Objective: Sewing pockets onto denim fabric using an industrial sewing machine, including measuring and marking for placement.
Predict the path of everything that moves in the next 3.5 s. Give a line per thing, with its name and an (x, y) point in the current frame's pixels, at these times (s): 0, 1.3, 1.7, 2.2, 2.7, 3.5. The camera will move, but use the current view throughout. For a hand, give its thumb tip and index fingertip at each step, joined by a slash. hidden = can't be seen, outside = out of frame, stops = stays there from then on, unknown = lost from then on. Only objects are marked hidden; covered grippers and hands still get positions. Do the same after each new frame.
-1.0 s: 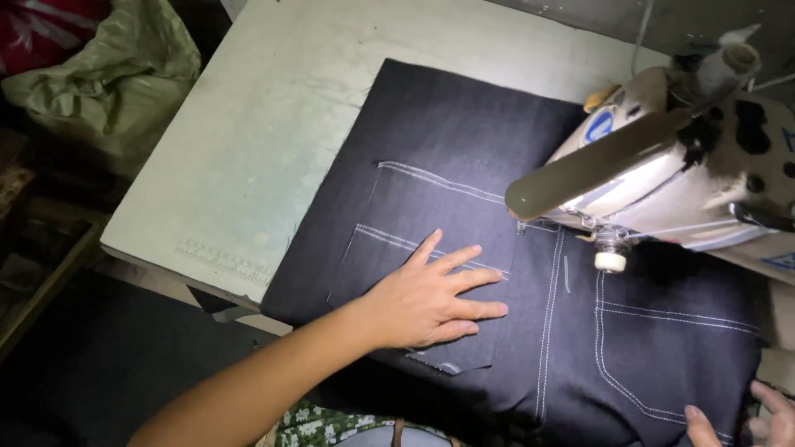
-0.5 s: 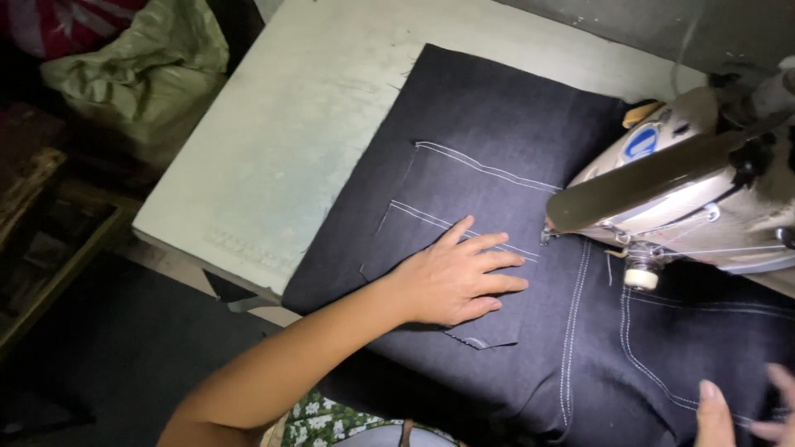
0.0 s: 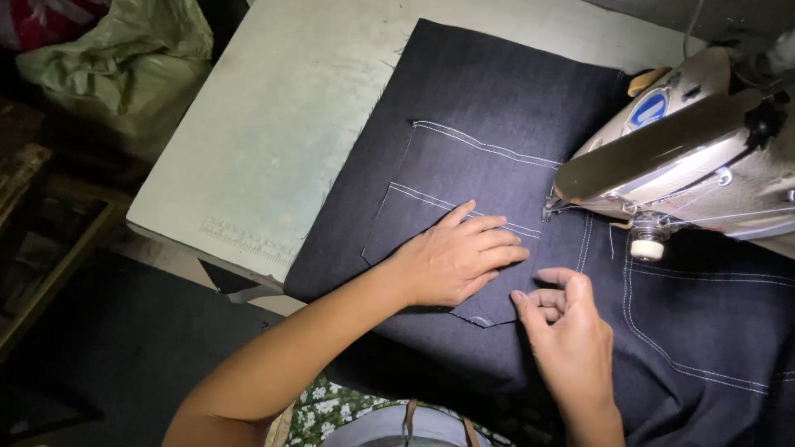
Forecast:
left hand: (495, 276)/(522, 259) (480, 308)/(484, 298) (488, 318)/(477, 316) (477, 310)/(474, 321) (489, 300)/(498, 305) (498, 310)/(517, 300)
right hand: (515, 298)/(539, 282) (521, 314)/(518, 292) (523, 313)/(517, 294) (525, 314)/(519, 295) (610, 374)/(572, 334) (716, 414)/(716, 376)

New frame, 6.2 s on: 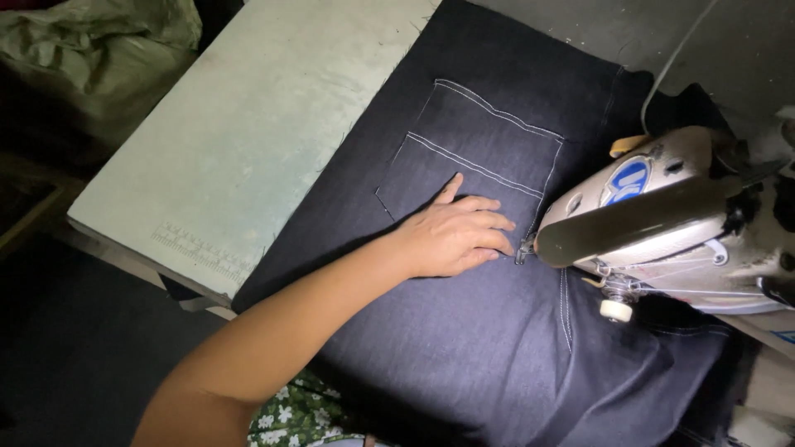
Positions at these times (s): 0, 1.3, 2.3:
dark denim panel with stitched pockets: (522, 199) (460, 202) (465, 211)
left hand: (496, 256)/(504, 253) (454, 238)/(463, 245) (469, 281)/(499, 282)
right hand: (728, 432)/(771, 393) (532, 339)/(517, 320) (535, 321)/(513, 318)

